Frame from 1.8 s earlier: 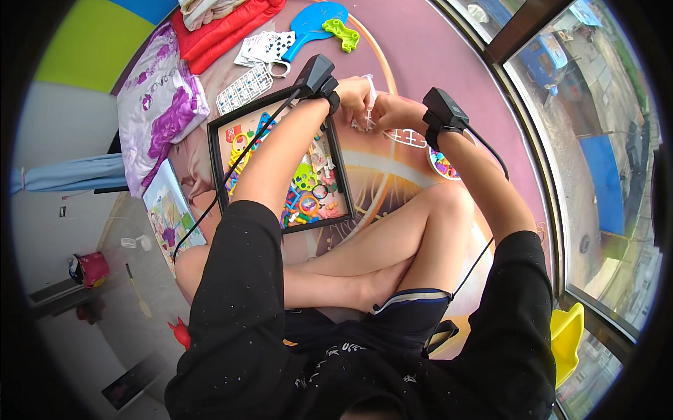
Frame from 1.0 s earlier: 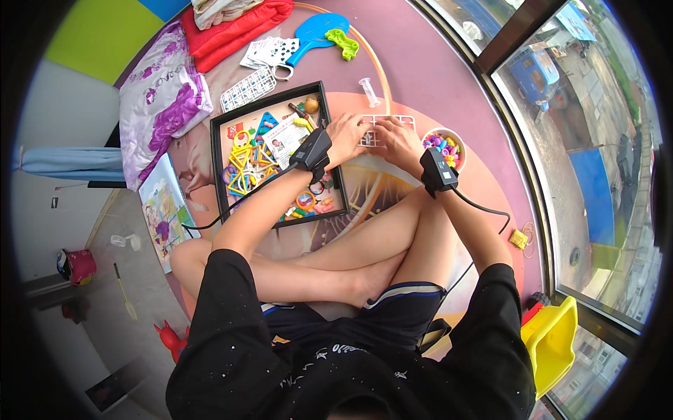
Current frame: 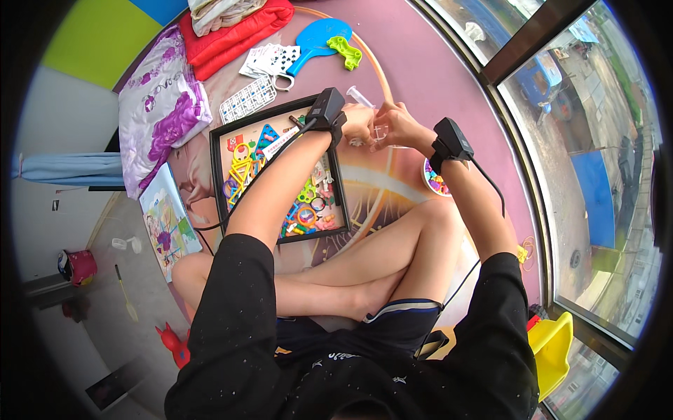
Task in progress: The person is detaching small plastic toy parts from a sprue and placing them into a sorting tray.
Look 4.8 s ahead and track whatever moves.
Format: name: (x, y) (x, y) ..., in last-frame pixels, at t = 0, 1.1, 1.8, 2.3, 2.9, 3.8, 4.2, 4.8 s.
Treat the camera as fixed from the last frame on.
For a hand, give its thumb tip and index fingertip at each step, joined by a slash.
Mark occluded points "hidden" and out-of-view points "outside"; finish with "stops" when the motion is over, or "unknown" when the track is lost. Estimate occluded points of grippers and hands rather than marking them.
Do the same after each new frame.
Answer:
white plastic sprue grid: (379, 132) (382, 128) (375, 128) (375, 129) (389, 132) (293, 256) (290, 253) (303, 234)
left hand: (367, 144)/(363, 137) (367, 133)/(357, 118) (369, 129)/(363, 117) (368, 129)/(364, 115) (370, 136)/(368, 121) (261, 234)/(263, 230) (262, 236)/(264, 232) (276, 216)/(277, 214)
right hand: (374, 150)/(376, 132) (384, 132)/(376, 118) (378, 133)/(376, 117) (380, 134)/(375, 116) (390, 130)/(394, 120) (297, 216)/(287, 215) (278, 222)/(283, 212) (298, 205)/(296, 191)

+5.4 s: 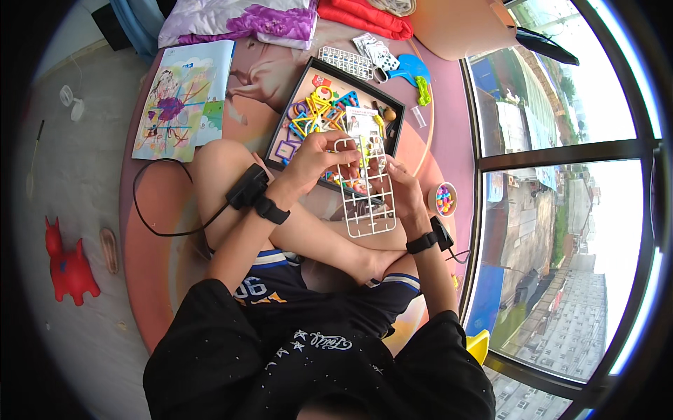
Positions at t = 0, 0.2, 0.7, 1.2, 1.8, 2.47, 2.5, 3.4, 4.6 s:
white plastic sprue grid: (365, 187) (367, 197) (377, 201) (359, 179) (372, 198) (360, 178) (354, 175) (363, 169) (358, 176)
left hand: (359, 152)/(357, 150) (360, 157)/(360, 156) (362, 156)/(365, 153) (355, 149)/(337, 148) (363, 164)/(361, 160) (347, 142)/(346, 140) (346, 142)/(345, 139) (339, 136)/(346, 136) (349, 148)/(354, 140)
right hand: (391, 159)/(370, 154) (401, 166)/(369, 164) (399, 180)/(377, 178) (375, 156)/(371, 159) (380, 165)/(363, 170) (369, 147)/(356, 153) (367, 145)/(356, 151) (364, 139)/(359, 136) (357, 138)/(369, 132)

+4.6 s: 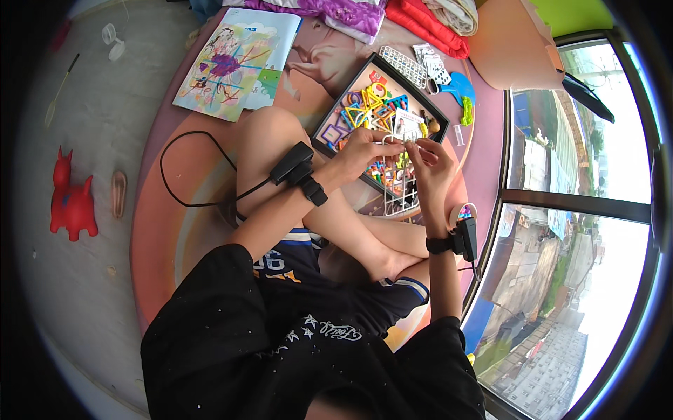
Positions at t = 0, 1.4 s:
white plastic sprue grid: (400, 176) (388, 188)
right hand: (408, 141)/(418, 138) (415, 156)/(408, 150)

